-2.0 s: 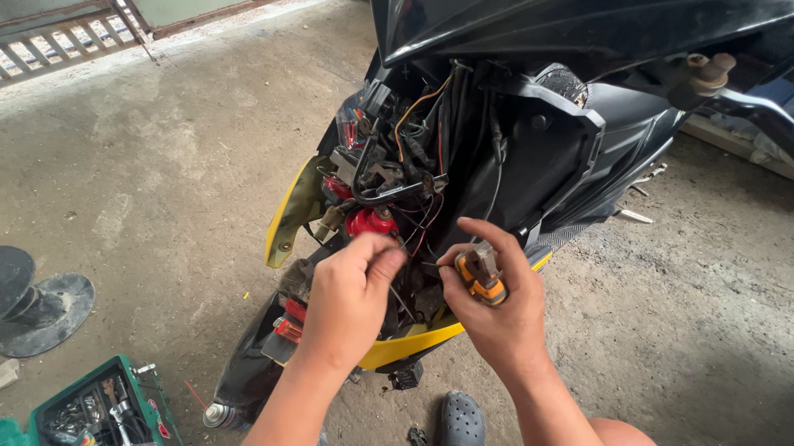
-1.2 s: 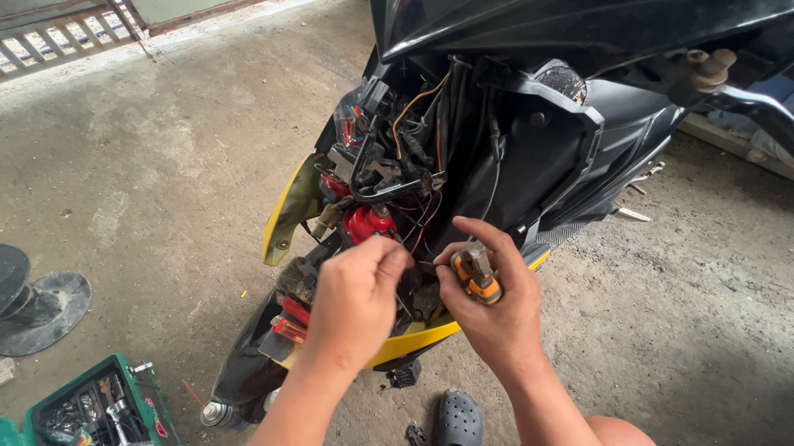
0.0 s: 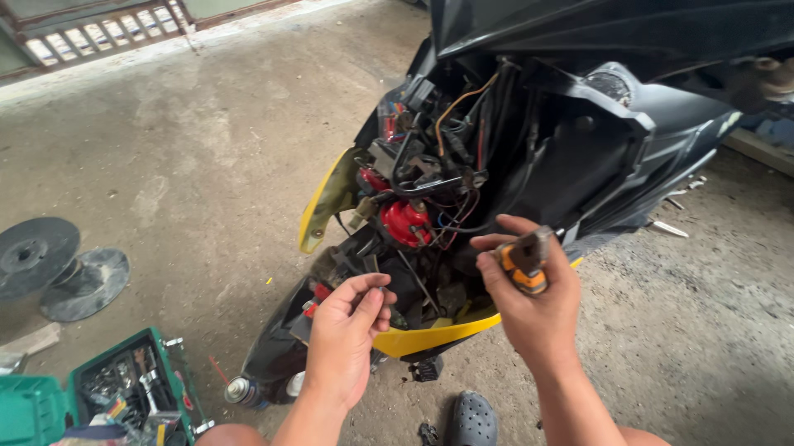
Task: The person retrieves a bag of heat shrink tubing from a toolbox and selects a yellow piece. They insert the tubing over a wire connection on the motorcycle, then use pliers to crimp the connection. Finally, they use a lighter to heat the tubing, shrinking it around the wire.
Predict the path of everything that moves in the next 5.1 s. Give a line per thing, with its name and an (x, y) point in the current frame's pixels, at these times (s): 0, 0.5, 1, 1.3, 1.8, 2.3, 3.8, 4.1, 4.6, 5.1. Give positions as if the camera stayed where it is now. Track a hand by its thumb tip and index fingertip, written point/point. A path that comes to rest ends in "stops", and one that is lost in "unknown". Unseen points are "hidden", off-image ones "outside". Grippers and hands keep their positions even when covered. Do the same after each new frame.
orange and black pliers: (524, 264) (507, 266) (406, 338) (407, 344) (265, 345) (233, 391) (232, 353) (217, 360) stops
pink and navy pouch: hidden (106, 420) (106, 420) (106, 420) (106, 420) (106, 420) (106, 420) (106, 420) (106, 420) (139, 406)
small blue wire connector: (382, 290) (321, 323) (277, 341) (233, 358) outside outside hidden hidden hidden hidden
left hand: (379, 291)/(386, 280) (318, 330)/(320, 319) (277, 348)/(272, 330) (240, 361)/(237, 352) outside outside (207, 410)/(190, 393) (202, 420)/(199, 421) (184, 426)/(161, 433) (159, 427)/(153, 428)
right hand: (483, 258)/(500, 222) (465, 264)/(471, 236) (379, 351)/(380, 330) (387, 366)/(388, 346) (244, 339)/(244, 345) (225, 399)/(227, 400) (213, 363)/(222, 362) (199, 371)/(209, 373) (192, 375)/(205, 374) (193, 377)/(210, 369)

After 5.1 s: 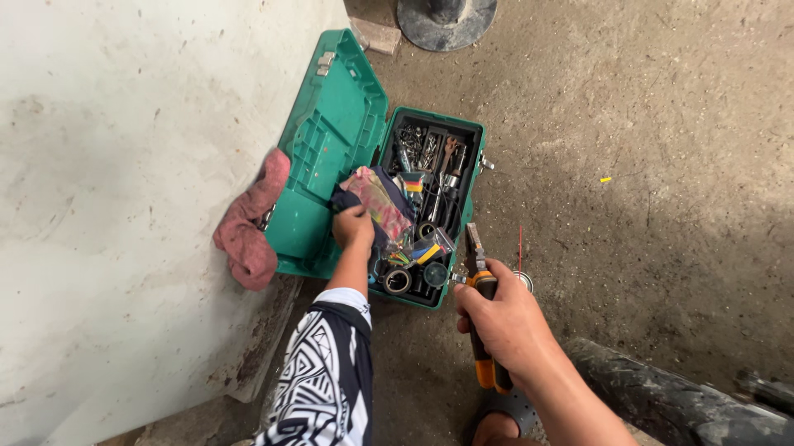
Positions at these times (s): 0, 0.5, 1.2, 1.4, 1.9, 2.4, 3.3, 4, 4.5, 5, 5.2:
orange and black pliers: (484, 287) (487, 285) (480, 285) (479, 283) (471, 278) (469, 276) (467, 289) (496, 314) outside outside outside
pink and navy pouch: (373, 204) (367, 164) (401, 168) (381, 189) stops
clear bag of heat shrink tubing: hidden (383, 223) (383, 223) (383, 223) (380, 225) (367, 223) (375, 264) (419, 404) outside outside outside
left hand: (368, 213)/(364, 207) (363, 164)/(362, 152) (375, 180)/(377, 166) (361, 203)/(349, 201) (368, 218)/(361, 212) (353, 219)/(346, 212) (344, 265)/(343, 261) (380, 343)/(380, 323) (483, 445)/(481, 421) outside outside
right hand: (454, 285)/(467, 274) (458, 282)/(477, 267) (457, 284)/(474, 265) (455, 282)/(472, 265) (448, 277)/(468, 257) (445, 275)/(467, 255) (451, 300)/(457, 287) (464, 315)/(462, 298) outside/(602, 435) outside outside

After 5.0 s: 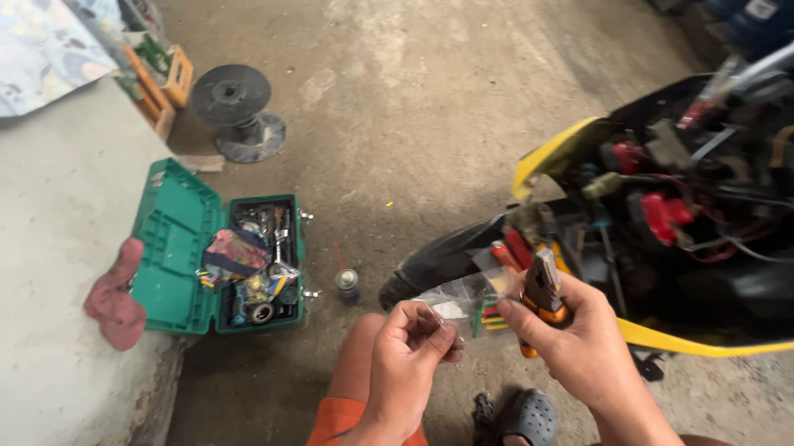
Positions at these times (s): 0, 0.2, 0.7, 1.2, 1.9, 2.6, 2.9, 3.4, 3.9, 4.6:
orange and black pliers: (543, 304) (568, 298) (609, 306) (639, 312) (617, 327) (581, 262) (563, 225) (551, 225) (555, 217) (562, 217)
clear bag of heat shrink tubing: (464, 310) (491, 309) (526, 308) (533, 303) (541, 308) (474, 228) (491, 215) (478, 226) (480, 230) (473, 229)
left hand: (451, 326)/(439, 322) (470, 339)/(461, 327) (498, 345)/(486, 332) (509, 337)/(509, 320) (516, 332)/(524, 316) (466, 244)/(466, 241) (487, 234)/(489, 234) (478, 246)/(477, 253) (481, 251)/(477, 259) (484, 253)/(480, 256)
right hand: (502, 304)/(510, 309) (522, 295)/(529, 290) (552, 309)/(551, 284) (585, 309)/(580, 283) (562, 329)/(560, 324) (562, 279)/(579, 249) (549, 238)/(570, 211) (549, 239)/(553, 211) (558, 239)/(562, 214) (531, 253)/(541, 238)

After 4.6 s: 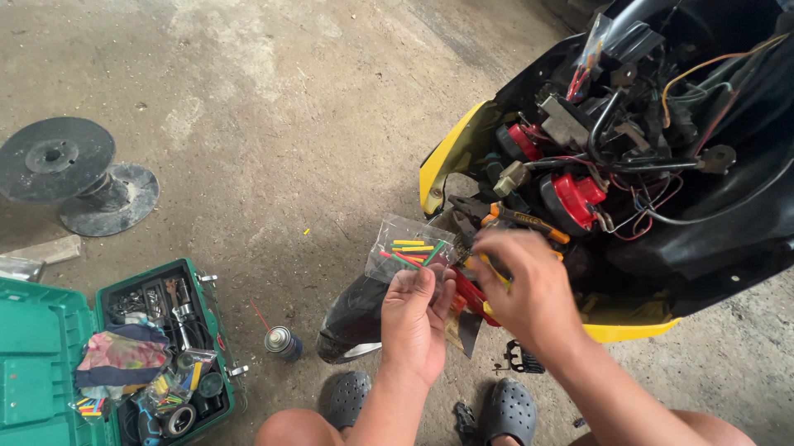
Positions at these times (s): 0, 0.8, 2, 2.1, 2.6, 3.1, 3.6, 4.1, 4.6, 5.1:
clear bag of heat shrink tubing: (409, 251) (447, 270) (459, 279) (460, 279) (460, 278) (477, 287) (476, 291) (486, 286) (492, 266) (466, 239)
yellow heat shrink piece: hidden hidden hidden hidden hidden hidden hidden (488, 290) (533, 260) (538, 256)
left hand: (429, 272)/(426, 276) (435, 275)/(441, 257) (447, 283)/(441, 276) (445, 284)/(443, 275) (450, 284)/(448, 274) (466, 292)/(465, 286) (463, 293)/(464, 289) (462, 287)/(464, 290) (442, 273)/(435, 248) (419, 263)/(402, 233)
right hand: (478, 262)/(484, 243) (486, 274)/(489, 264) (487, 283)/(485, 285) (491, 281)/(488, 281) (492, 288)/(486, 277) (503, 283)/(493, 274) (498, 300)/(490, 288) (508, 289)/(506, 287) (554, 263)/(547, 254) (549, 260)/(541, 251)

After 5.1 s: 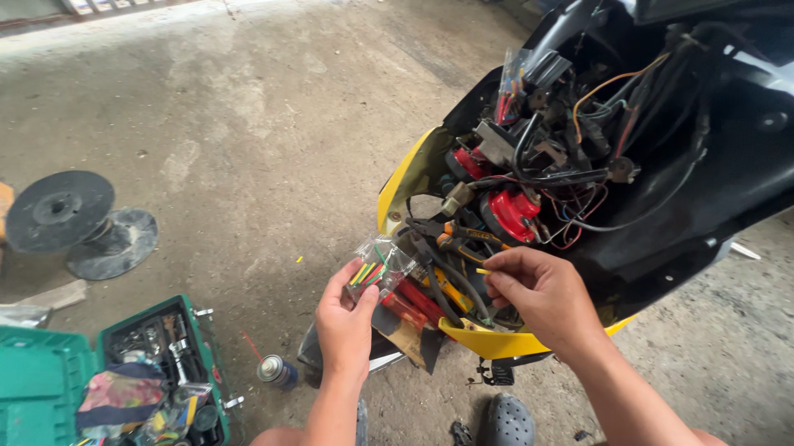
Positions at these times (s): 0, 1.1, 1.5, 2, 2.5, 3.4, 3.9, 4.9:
yellow heat shrink piece: (484, 271) (473, 282) (473, 282) (476, 280) (488, 274) (449, 353) (488, 304) (644, 142)
orange wire with dark end: (584, 98) (584, 98) (584, 98) (584, 98) (584, 98) (584, 98) (584, 98) (595, 112)
left hand: (375, 287)/(360, 260) (384, 292)/(364, 261) (384, 287)/(341, 251) (391, 295)/(357, 263) (487, 263)/(477, 235) (442, 353)/(437, 352) (508, 306)/(506, 287) (618, 129)/(625, 122)
right hand: (493, 275)/(486, 266) (484, 281)/(481, 281) (483, 281)/(479, 279) (485, 283)/(483, 281) (498, 275)/(494, 276) (456, 350)/(457, 352) (606, 313)/(608, 311) (663, 138)/(651, 138)

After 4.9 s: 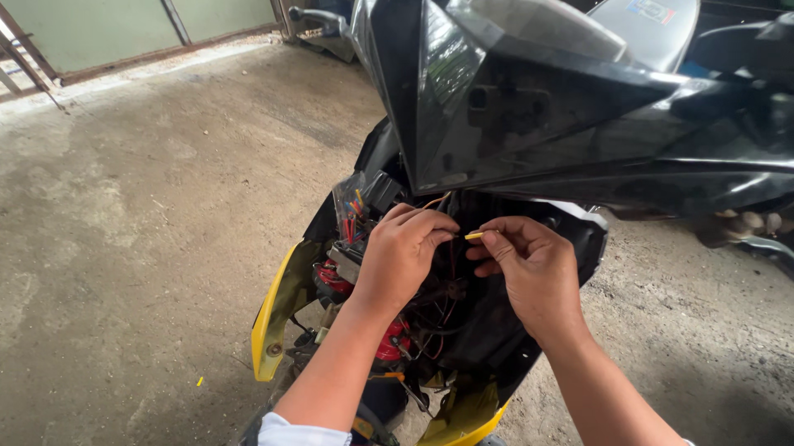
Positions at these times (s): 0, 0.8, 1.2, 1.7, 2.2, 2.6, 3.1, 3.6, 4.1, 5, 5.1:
yellow heat shrink piece: (474, 235) (456, 239) (472, 246) (475, 240) (472, 239) (465, 241) (462, 245) (456, 240) (465, 247) stops
orange wire with dark end: (434, 202) (440, 202) (437, 202) (442, 201) (440, 201) (441, 201) (450, 195) (452, 194) (446, 196) (437, 199) (437, 200)
left hand: (447, 231)/(450, 226) (440, 234)/(446, 229) (444, 237)/(443, 234) (447, 236)/(444, 233) (447, 235)/(446, 233) (445, 235)/(449, 228) (444, 237)/(449, 213) (439, 238)/(449, 209) (435, 243)/(445, 196) (435, 242)/(438, 240) (436, 241)/(440, 239)
right hand: (486, 232)/(479, 229) (461, 245)/(465, 233) (462, 242)/(466, 239) (486, 243)/(485, 237) (482, 242)/(483, 235) (474, 246)/(476, 239) (473, 250)/(478, 250) (461, 248)/(472, 238) (460, 248)/(466, 237) (467, 253)/(463, 242) (463, 254)/(461, 240)

